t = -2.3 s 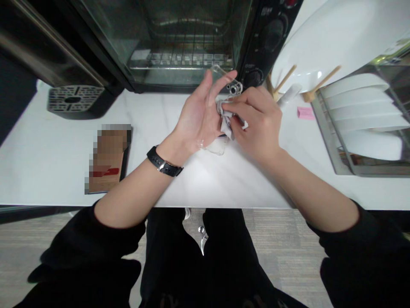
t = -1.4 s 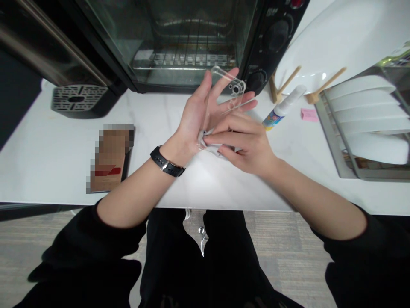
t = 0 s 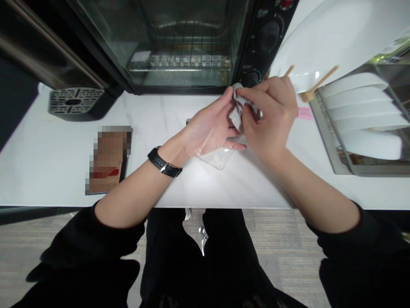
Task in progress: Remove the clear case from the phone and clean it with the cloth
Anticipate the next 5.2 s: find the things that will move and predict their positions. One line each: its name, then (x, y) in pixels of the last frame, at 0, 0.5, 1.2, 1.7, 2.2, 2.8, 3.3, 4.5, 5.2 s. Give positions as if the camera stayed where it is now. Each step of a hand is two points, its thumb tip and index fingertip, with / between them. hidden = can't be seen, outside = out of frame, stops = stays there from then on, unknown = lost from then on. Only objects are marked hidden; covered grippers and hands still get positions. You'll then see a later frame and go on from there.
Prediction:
clear phone case: (224, 127) (221, 119) (212, 108) (214, 97) (226, 121) (218, 106) (200, 85) (226, 118) (200, 94)
gray cleaning cloth: (240, 109) (218, 122) (208, 145) (217, 128) (244, 102) (204, 149) (209, 133) (224, 120) (208, 137)
left hand: (231, 86)/(253, 107) (220, 78)/(250, 79) (198, 67)/(221, 62) (196, 56)/(223, 49) (229, 69)/(259, 74) (208, 57)/(240, 60) (168, 50)/(199, 33) (223, 74)/(259, 77) (173, 56)/(199, 46)
right hand: (247, 99)/(234, 94) (220, 124)/(209, 118) (209, 145)/(202, 146) (222, 121)/(214, 121) (254, 95)/(241, 88) (205, 151)/(197, 148) (212, 135)/(207, 133) (225, 120)/(217, 116) (211, 138)/(205, 137)

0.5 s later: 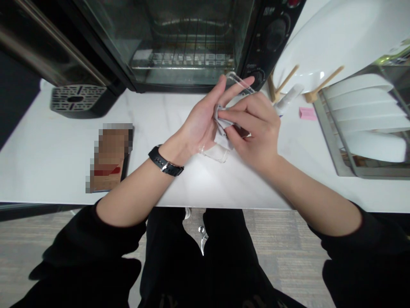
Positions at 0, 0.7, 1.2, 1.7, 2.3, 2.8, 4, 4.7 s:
clear phone case: (225, 118) (216, 107) (218, 96) (229, 120) (222, 105) (204, 83) (229, 117) (204, 92)
gray cleaning cloth: (222, 121) (212, 144) (220, 127) (249, 101) (207, 148) (213, 132) (228, 119) (211, 136)
left hand: (225, 76)/(255, 78) (202, 65)/(225, 61) (201, 53)/(229, 47) (235, 68)/(265, 73) (214, 55)/(245, 58) (173, 47)/(205, 31) (228, 73)/(264, 76) (178, 54)/(203, 44)
right hand: (224, 123)/(213, 117) (212, 144)/(206, 145) (226, 120)/(218, 120) (260, 94)/(246, 87) (208, 150)/(201, 147) (216, 134)/(210, 132) (229, 119)/(222, 115) (215, 137)/(208, 136)

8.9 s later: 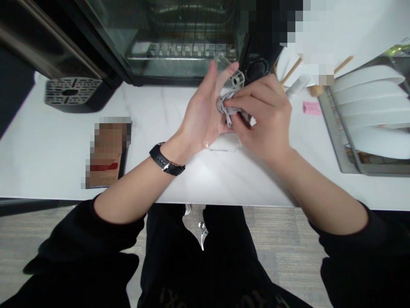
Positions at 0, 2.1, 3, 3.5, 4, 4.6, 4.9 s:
clear phone case: (224, 104) (226, 111) (227, 113) (228, 111) (229, 110) (227, 117) (227, 117)
gray cleaning cloth: (227, 110) (214, 135) (235, 104) (208, 153) (210, 136) (245, 94) (244, 96)
left hand: (212, 58)/(240, 61) (235, 98)/(252, 80) (233, 96)/(236, 108) unknown
right hand: (232, 108)/(221, 109) (220, 139)/(207, 131) (236, 113)/(223, 104) (213, 154)/(199, 150) (216, 144)/(204, 140) (254, 95)/(242, 81) (251, 99)/(241, 82)

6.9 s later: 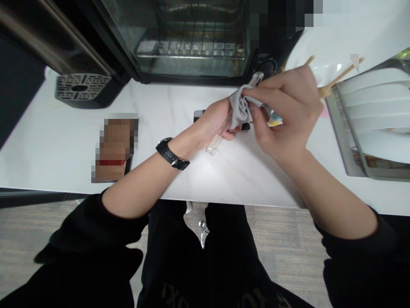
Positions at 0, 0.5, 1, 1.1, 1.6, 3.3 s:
gray cleaning cloth: (241, 108) (217, 140) (212, 145) (217, 137) (252, 93) (214, 140)
left hand: (244, 98)/(245, 107) (244, 106)/(262, 94) unknown
right hand: (250, 105)/(241, 95) (230, 142)/(216, 137) (223, 145)/(212, 141) (230, 138)/(216, 132) (261, 101)/(250, 78) (226, 139)/(212, 138)

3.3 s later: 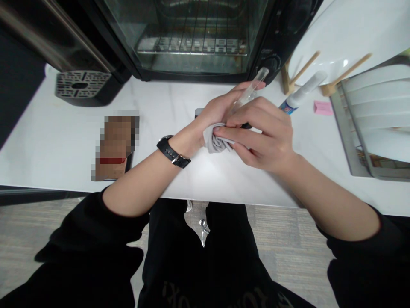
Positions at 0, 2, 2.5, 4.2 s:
gray cleaning cloth: (217, 139) (213, 145) (229, 118) (216, 137)
right hand: (228, 137)/(214, 135) (225, 143)/(212, 142) (240, 119)/(228, 112) (229, 136)/(213, 133)

